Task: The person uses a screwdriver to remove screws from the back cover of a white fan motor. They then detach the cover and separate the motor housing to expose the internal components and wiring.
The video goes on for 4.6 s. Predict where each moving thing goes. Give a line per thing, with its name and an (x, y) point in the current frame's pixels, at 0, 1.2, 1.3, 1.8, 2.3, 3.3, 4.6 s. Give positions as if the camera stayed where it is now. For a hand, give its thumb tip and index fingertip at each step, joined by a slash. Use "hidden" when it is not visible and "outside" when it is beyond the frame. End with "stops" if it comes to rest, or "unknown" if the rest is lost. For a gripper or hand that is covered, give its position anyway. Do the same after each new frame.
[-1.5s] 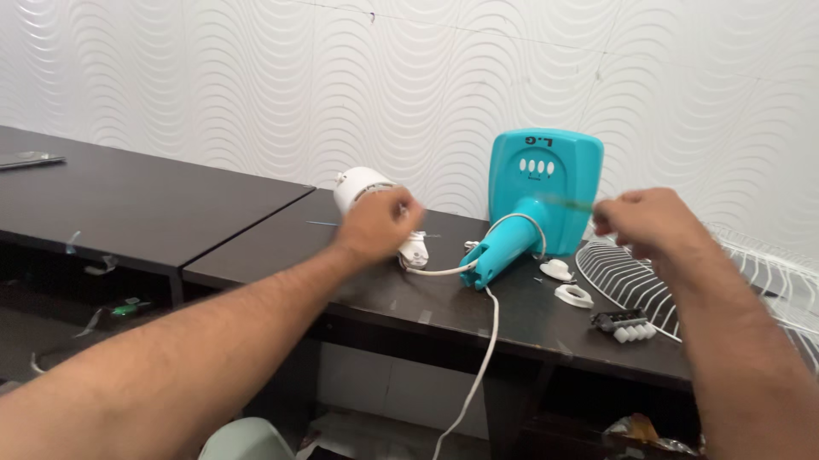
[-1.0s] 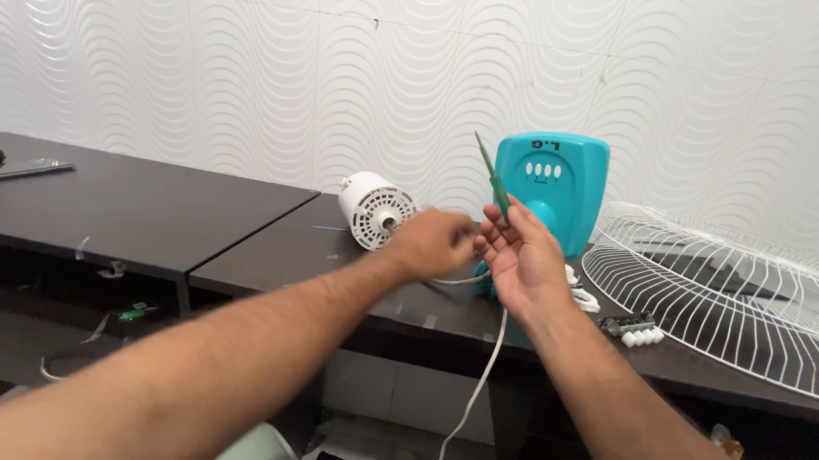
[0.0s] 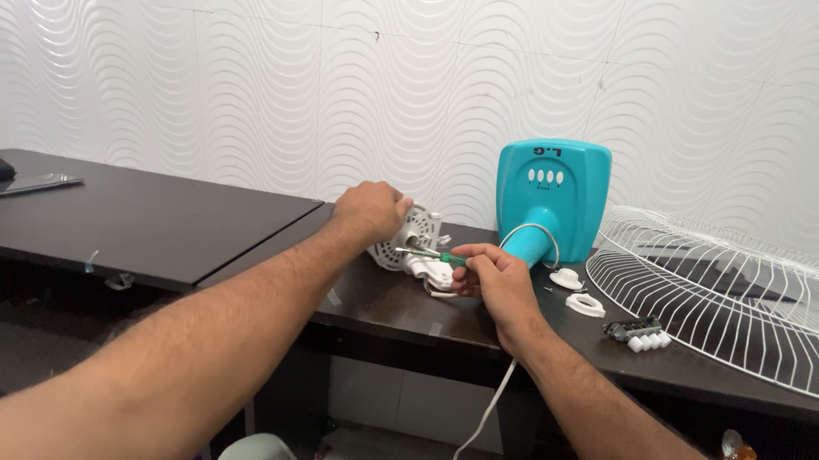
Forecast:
left hand: (409, 203)/(399, 208) (413, 205)/(416, 187) (417, 216)/(425, 198) stops
right hand: (472, 258)/(454, 254) (462, 256)/(464, 253) (456, 259)/(461, 256) (453, 257)/(459, 253) (447, 264)/(447, 300) (441, 258)/(457, 256) (431, 255)/(451, 257)

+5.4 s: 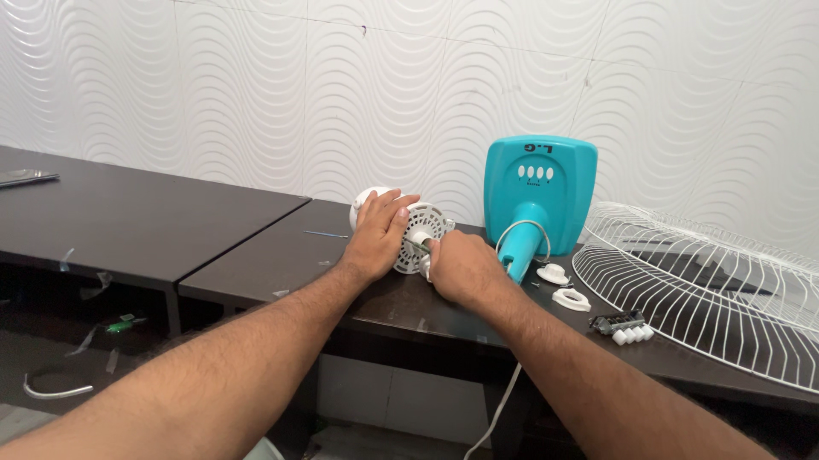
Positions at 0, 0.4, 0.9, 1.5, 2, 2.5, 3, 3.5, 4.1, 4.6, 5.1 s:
right hand: (429, 242)/(446, 260) (422, 243)/(440, 265) (427, 237)/(445, 259) (425, 246)/(441, 260) (425, 247)/(441, 264) (420, 243)/(437, 258) (417, 244)/(433, 256) (420, 240)/(433, 234) (422, 245)/(443, 254) (416, 250)/(433, 249) (416, 245)/(437, 256)

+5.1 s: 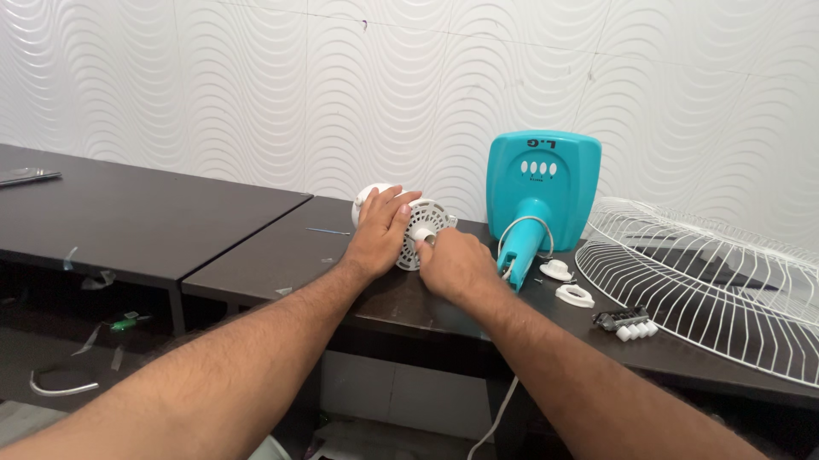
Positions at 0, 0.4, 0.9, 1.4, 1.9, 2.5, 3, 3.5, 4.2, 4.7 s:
green-handled screwdriver: (418, 248) (418, 254) (418, 244) (418, 242) (419, 241) (423, 239) (424, 238) (427, 240) (452, 237) (457, 208)
left hand: (404, 208)/(415, 197) (404, 208)/(416, 195) (404, 208)/(415, 196) (403, 208)/(414, 195) (403, 208)/(415, 195) (403, 207)/(414, 196) (402, 208)/(413, 196) (403, 207)/(414, 196) (408, 235)/(415, 193) (410, 249)/(420, 194)
right hand: (418, 244)/(439, 255) (415, 260)/(430, 253) (422, 252)/(431, 248) (427, 252)/(427, 241) (428, 252)/(432, 242) (432, 248)/(437, 243) (431, 247)/(437, 246) (425, 248)/(442, 248) (449, 233)/(451, 229) (453, 215)/(448, 206)

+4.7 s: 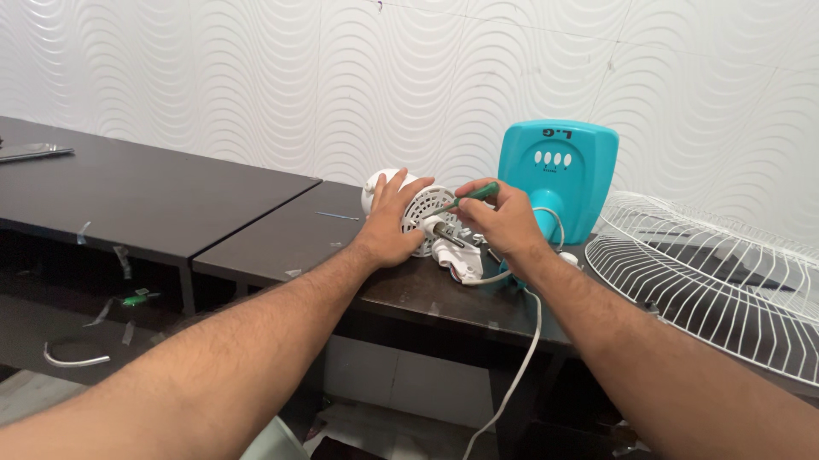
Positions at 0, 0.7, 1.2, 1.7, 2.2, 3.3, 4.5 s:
green-handled screwdriver: (468, 197) (470, 206) (468, 210) (465, 212) (463, 211) (459, 211) (442, 209)
left hand: (418, 238)/(431, 182) (421, 233)/(433, 183) (420, 233)/(434, 182) (422, 238)/(434, 184) (418, 236)/(433, 183) (415, 224)/(415, 208) (406, 221)/(410, 209)
right hand: (464, 204)/(459, 194) (468, 206)/(464, 198) (471, 208)/(467, 201) (471, 205)/(464, 204) (467, 206)/(461, 203) (461, 208)/(460, 203) (451, 214)/(446, 207)

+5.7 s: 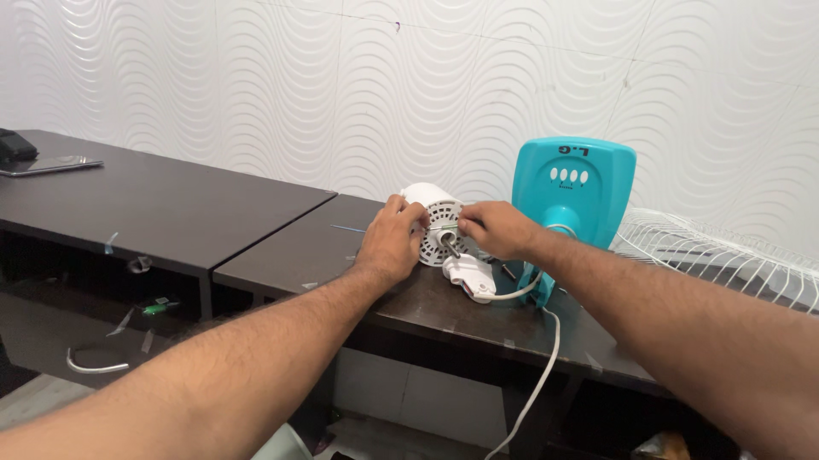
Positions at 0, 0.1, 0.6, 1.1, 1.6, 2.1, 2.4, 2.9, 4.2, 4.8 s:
green-handled screwdriver: (453, 226) (447, 228) (479, 215) (476, 239) (480, 245) (476, 253) (469, 261) (466, 270) stops
left hand: (419, 235)/(424, 225) (418, 236)/(424, 223) (435, 217)/(434, 183) (446, 203)/(430, 184) (466, 213)/(452, 191) (440, 226)/(421, 190) (441, 224)/(419, 190) (447, 224)/(424, 192) stops
right hand: (460, 225)/(457, 227) (454, 227)/(456, 229) (477, 223)/(482, 224) (479, 247)/(480, 245) (475, 252)/(474, 241) (482, 257)/(478, 248) (476, 261)/(481, 270) (474, 267)/(472, 296) (470, 268)/(470, 300) (472, 265)/(468, 304)

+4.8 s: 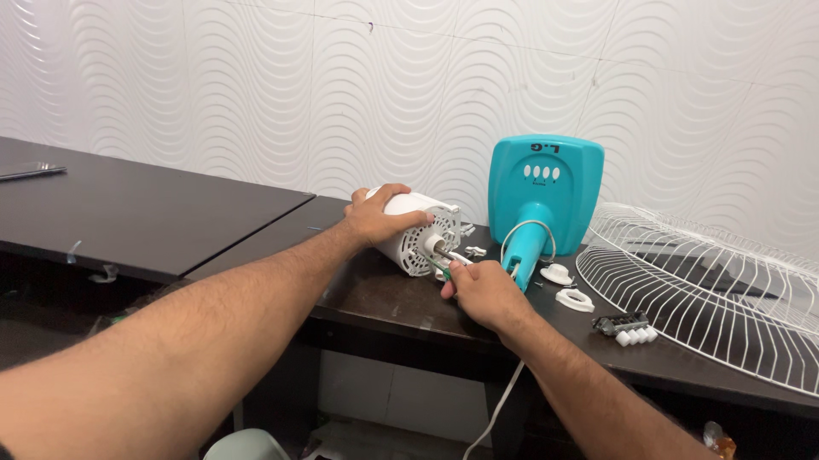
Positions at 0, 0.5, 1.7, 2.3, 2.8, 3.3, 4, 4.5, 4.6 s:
left hand: (428, 223)/(406, 192) (427, 223)/(405, 191) (429, 222)/(407, 190) (446, 221)/(407, 189) (447, 217)/(418, 194) stops
right hand: (452, 263)/(449, 301) (445, 265)/(458, 278) (445, 272)/(453, 267) (450, 262)/(454, 268) (452, 268)/(456, 264) (450, 275)/(460, 260) (455, 272)/(457, 264) (447, 270)/(447, 268) (445, 268)/(445, 267)

